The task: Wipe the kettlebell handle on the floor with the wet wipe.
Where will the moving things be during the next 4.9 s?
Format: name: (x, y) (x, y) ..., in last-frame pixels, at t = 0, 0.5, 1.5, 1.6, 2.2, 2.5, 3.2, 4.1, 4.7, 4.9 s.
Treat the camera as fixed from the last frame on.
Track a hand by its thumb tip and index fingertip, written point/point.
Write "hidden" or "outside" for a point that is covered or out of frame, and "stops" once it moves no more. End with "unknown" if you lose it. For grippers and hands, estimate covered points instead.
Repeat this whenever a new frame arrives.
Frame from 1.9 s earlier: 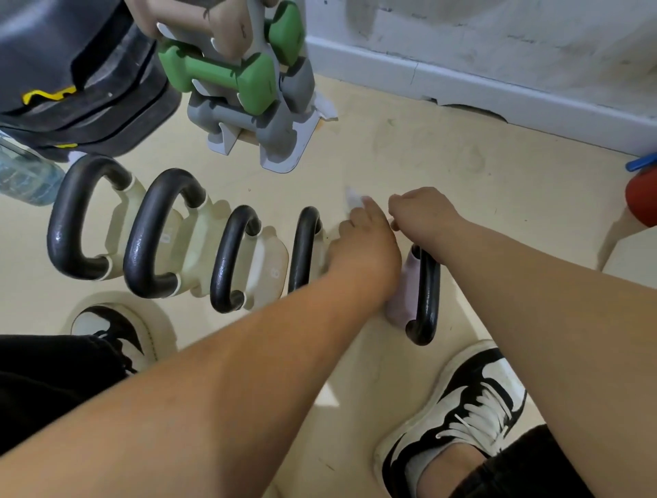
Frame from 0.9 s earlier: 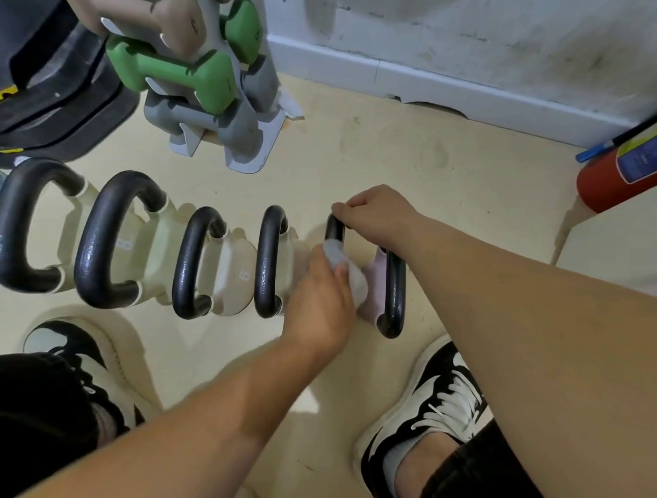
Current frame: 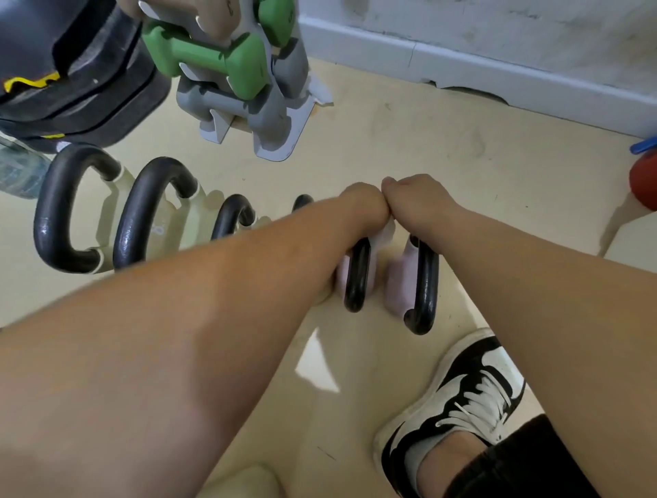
white wet wipe: (380, 233) (346, 232) (360, 272) (378, 263) (421, 215) (443, 240) (469, 250) (411, 250) (405, 230) (415, 220)
left hand: (368, 204)/(362, 212) (372, 264)/(368, 216) (343, 317)/(366, 279) (385, 309)/(390, 275) (437, 263)/(439, 209) (442, 303)/(449, 263) (448, 285)/(464, 291) (382, 341)/(401, 338) (374, 341)/(390, 333) (379, 342)/(394, 336)
right hand: (390, 181)/(397, 209) (393, 183)/(403, 207) (418, 214)/(414, 226) (413, 218)/(410, 230) (449, 219)/(421, 227) (460, 209)/(426, 231) (497, 232)/(498, 233) (418, 248)/(433, 239) (411, 232)/(410, 236) (419, 224)/(420, 232)

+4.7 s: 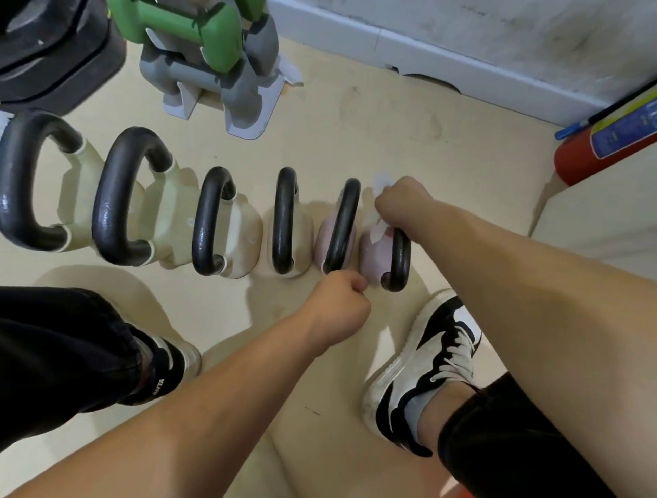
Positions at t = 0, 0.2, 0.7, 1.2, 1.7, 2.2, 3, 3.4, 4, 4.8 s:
white wet wipe: (380, 200) (389, 191) (388, 245) (377, 203) (391, 257) (393, 209) (391, 262) (394, 199) (388, 189) (412, 251)
left hand: (357, 300)/(370, 292) (361, 300)/(374, 295) (351, 311)/(364, 310) (362, 296)/(375, 292) (360, 307)/(368, 309) (368, 303)/(374, 304) (364, 312)/(372, 316) (363, 304)/(373, 300) (363, 305)/(374, 301) (343, 318)/(351, 317)
right hand: (385, 203)/(385, 205) (393, 194)/(392, 203) (387, 261)/(417, 235) (395, 191)/(372, 202) (383, 279)/(413, 243) (388, 221)/(424, 196) (377, 283)/(411, 239) (391, 216)/(416, 194) (389, 210)/(396, 198) (424, 257)/(403, 264)

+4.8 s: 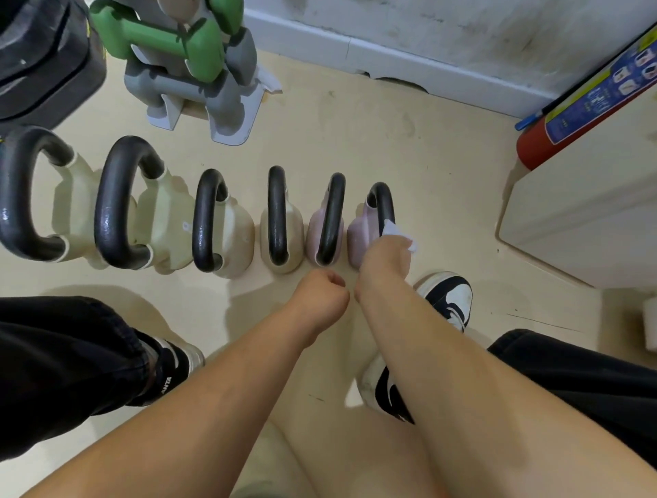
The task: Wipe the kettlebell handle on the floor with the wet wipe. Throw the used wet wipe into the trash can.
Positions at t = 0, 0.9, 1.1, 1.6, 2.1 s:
white wet wipe: (397, 235) (372, 231) (420, 162) (610, 31) outside
left hand: (340, 301)/(348, 300) (336, 291)/(348, 288) (360, 238)/(369, 224) (617, 18)/(646, 18) outside
right hand: (409, 239)/(391, 249) (381, 222)/(382, 233) (402, 175)/(396, 181) outside outside

